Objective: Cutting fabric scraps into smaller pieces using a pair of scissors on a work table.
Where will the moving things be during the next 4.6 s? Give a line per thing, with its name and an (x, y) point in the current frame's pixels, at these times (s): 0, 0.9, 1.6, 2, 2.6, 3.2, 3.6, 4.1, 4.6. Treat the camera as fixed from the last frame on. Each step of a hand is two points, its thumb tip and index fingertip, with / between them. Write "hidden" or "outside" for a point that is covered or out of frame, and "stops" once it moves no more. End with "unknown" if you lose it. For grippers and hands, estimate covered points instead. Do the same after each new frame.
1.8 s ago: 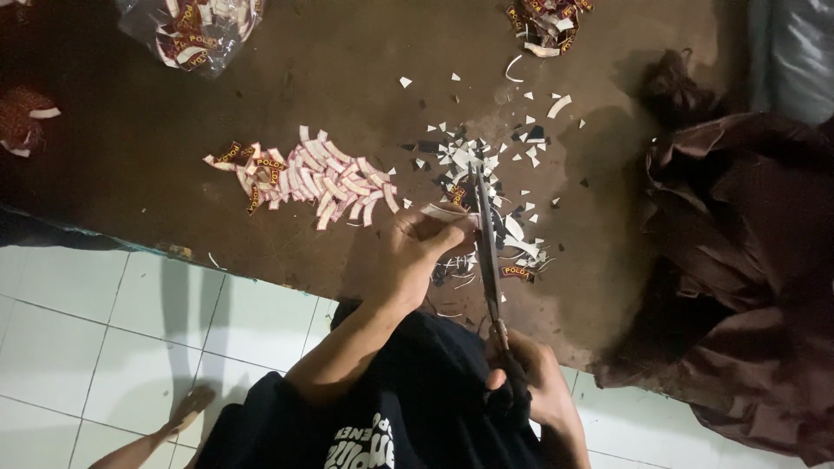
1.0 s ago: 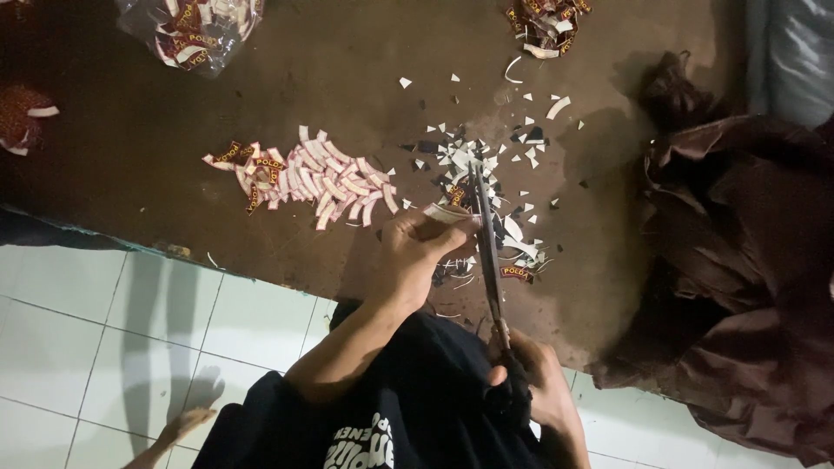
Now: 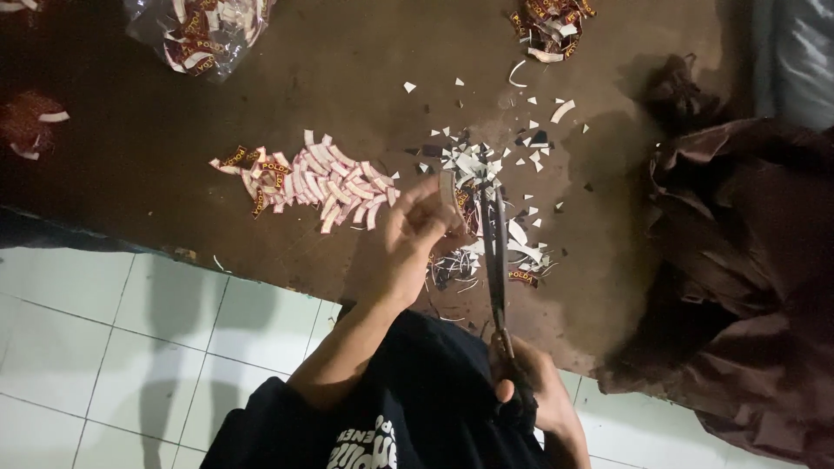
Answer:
curved fabric patch with pale backing: (450, 198) (471, 212) (476, 208) (475, 222) (479, 237) (479, 243) (481, 250) (486, 254) (489, 254)
left hand: (448, 218)/(442, 182) (462, 238)/(440, 211) (461, 239)/(439, 212) (465, 243)/(440, 217) (471, 245)/(444, 223) (472, 239)/(477, 226) (469, 248)/(475, 237) (481, 246)/(489, 236) (483, 246)/(494, 241)
right hand: (506, 390)/(506, 382) (503, 387)/(506, 384) (497, 377)/(504, 378) (492, 371)/(503, 367) (487, 364)/(503, 361) (493, 372)/(505, 371) (497, 380)/(505, 370) (496, 379)/(509, 369) (488, 364)/(504, 362)

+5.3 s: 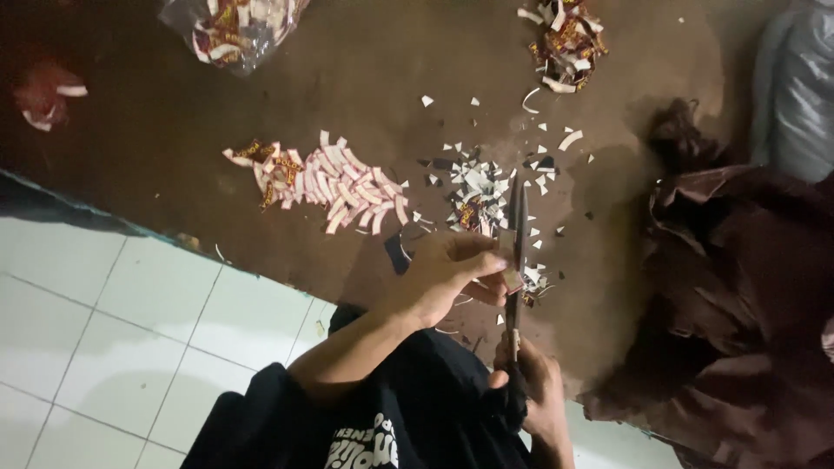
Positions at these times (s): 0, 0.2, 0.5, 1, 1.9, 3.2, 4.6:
large metal scissors with black handles: (512, 307) (512, 311) (517, 311) (521, 307) (510, 314) (511, 319) (549, 298)
curved fabric patch with pale backing: (509, 268) (507, 269) (516, 276) (523, 279) (502, 275) (511, 284) (387, 203)
left hand: (506, 260)/(515, 260) (502, 243)/(510, 241) (505, 255)/(507, 253) (520, 253)/(527, 245) (487, 251)/(494, 234) (503, 251)/(509, 242) (405, 218)/(402, 191)
right hand: (493, 369)/(507, 374) (493, 373)/(505, 378) (504, 378)/(510, 377) (499, 367)/(510, 371) (516, 395)/(499, 377) (511, 401)/(513, 385) (525, 344)/(516, 357)

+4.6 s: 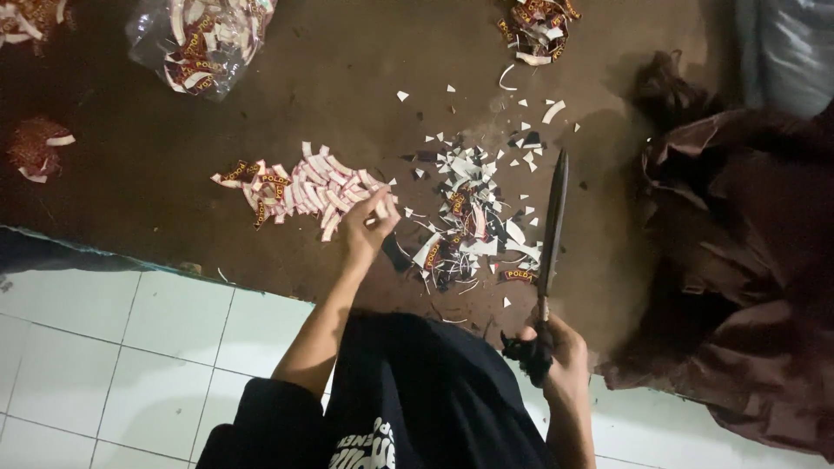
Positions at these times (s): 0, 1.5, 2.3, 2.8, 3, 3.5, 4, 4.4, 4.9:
large metal scissors with black handles: (545, 276) (525, 289) (512, 286) (502, 300) (497, 298) (497, 296) (486, 295) stops
curved fabric patch with pale backing: (427, 251) (425, 225) (431, 204) (435, 206) (420, 192) (411, 207) (430, 229) stops
left hand: (394, 217)/(387, 190) (423, 207)/(430, 205) (441, 198)/(440, 191) (447, 212)/(450, 208) (432, 202)/(434, 196) (433, 215)/(431, 188) (451, 231)/(442, 225) (443, 227)/(449, 223) (450, 237)/(456, 236)
right hand: (526, 325)/(520, 339) (505, 336)/(498, 341) (487, 338)/(482, 339) (517, 375)/(500, 367) (502, 369)/(492, 362) (500, 364)/(490, 358) (493, 373)/(496, 367) (499, 378)/(500, 371) (503, 373)/(502, 369)

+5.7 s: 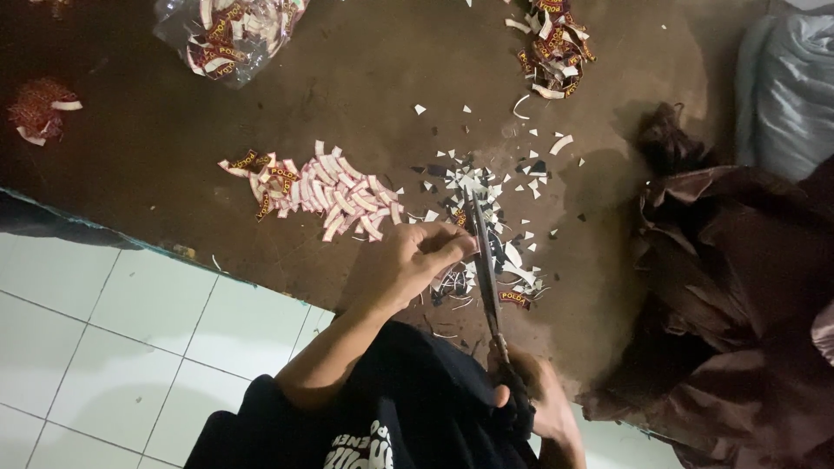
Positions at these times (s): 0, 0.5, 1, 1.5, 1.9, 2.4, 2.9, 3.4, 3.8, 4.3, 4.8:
large metal scissors with black handles: (493, 318) (492, 312) (516, 300) (492, 321) (491, 317) (491, 313) (500, 303) (489, 319) stops
curved fabric patch with pale backing: (456, 240) (454, 239) (448, 233) (449, 228) (447, 233) (446, 232) (435, 225) (456, 200) (469, 213) (475, 216) (481, 227)
left hand: (464, 250)/(470, 249) (465, 249)/(471, 246) (455, 245)/(455, 218) (453, 242)/(454, 225) (458, 251)/(457, 228) (459, 248)/(458, 232) (456, 241)/(441, 215) (453, 230)/(452, 207) (460, 244)/(459, 220) (467, 247)/(467, 224) (476, 253)/(474, 237)
right hand: (505, 392)/(491, 383) (497, 386)/(497, 386) (512, 376)/(509, 376) (502, 397)/(496, 391) (500, 393)/(496, 389) (496, 388)/(496, 384) (492, 359)/(498, 377) (500, 384)/(491, 379) stops

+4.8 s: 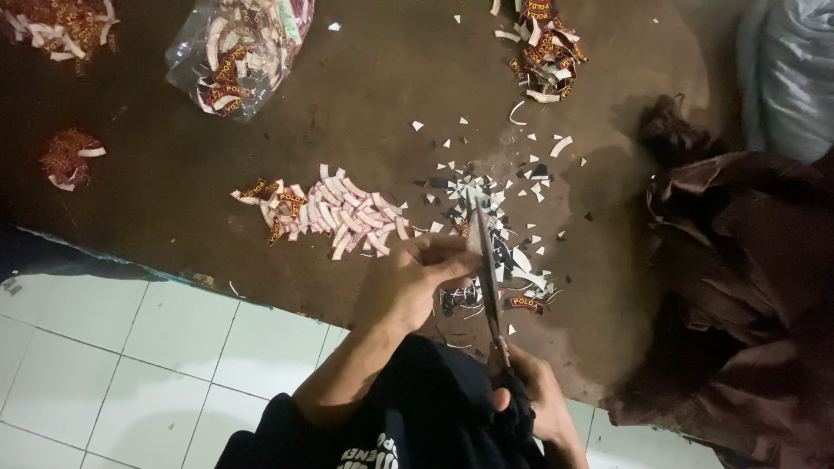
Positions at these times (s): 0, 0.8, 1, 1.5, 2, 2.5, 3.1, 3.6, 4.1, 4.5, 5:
large metal scissors with black handles: (493, 323) (501, 320) (505, 321) (504, 319) (506, 316) (510, 318) (523, 296) (545, 298) (533, 307) (525, 317) (516, 311)
curved fabric patch with pale backing: (474, 237) (482, 257) (482, 262) (485, 269) (493, 273) (503, 285) (487, 265) (370, 210) hidden hidden hidden
left hand: (471, 263)/(468, 248) (464, 257)/(477, 262) (469, 262)/(470, 262) (474, 257)/(486, 249) (478, 253)/(489, 248) (486, 267)/(497, 254) (478, 249)/(485, 244) (387, 221)/(369, 198) (473, 237)/(476, 232) (468, 235)/(462, 221) (475, 230)/(480, 221)
right hand: (501, 392)/(504, 387) (497, 388)/(505, 384) (499, 390)/(512, 386) (498, 377)/(514, 378) (496, 378)/(522, 381) (503, 386)/(515, 382) (502, 362)/(509, 363) (524, 344)/(521, 361) (509, 353)/(505, 362) (503, 355)/(495, 369) (500, 348)/(494, 362)

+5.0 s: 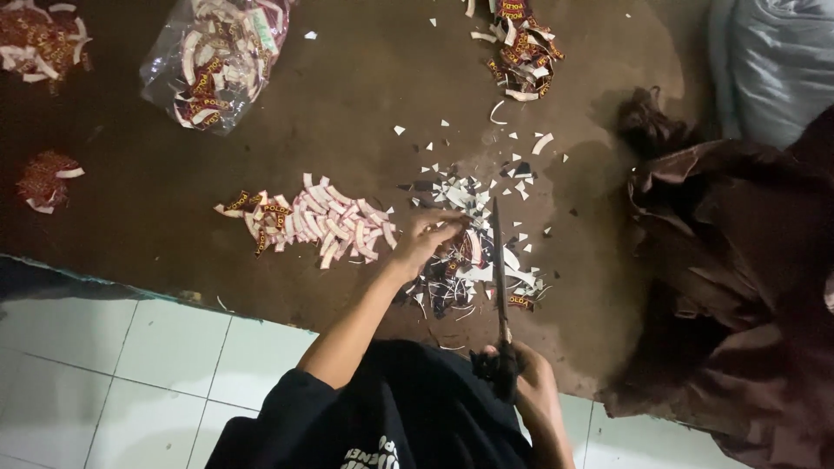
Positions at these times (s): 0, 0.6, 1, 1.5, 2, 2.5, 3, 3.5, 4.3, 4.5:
large metal scissors with black handles: (502, 307) (508, 318) (492, 317) (491, 314) (491, 309) (510, 306) (488, 322) (487, 314) (493, 312) (498, 308)
curved maroon patch with yellow lettering and pale backing: (453, 224) (449, 225) (449, 231) (445, 240) (442, 241) (440, 234) stops
left hand: (458, 230)/(463, 220) (459, 229)/(465, 228) (454, 240)/(460, 233) (459, 252)/(465, 242) (458, 247)/(467, 248) (449, 236)/(446, 221) (451, 235)/(449, 217) (459, 250)/(455, 234) (465, 248)/(456, 234) (466, 240)/(458, 228)
right hand: (487, 346)/(483, 360) (517, 387)/(503, 380) (501, 383)/(502, 384) (498, 375)/(504, 380) (497, 369)/(501, 377) (511, 365)/(508, 375) (498, 389)/(496, 385) (491, 379)/(499, 383) (491, 372)/(499, 379) (491, 360)/(496, 372)

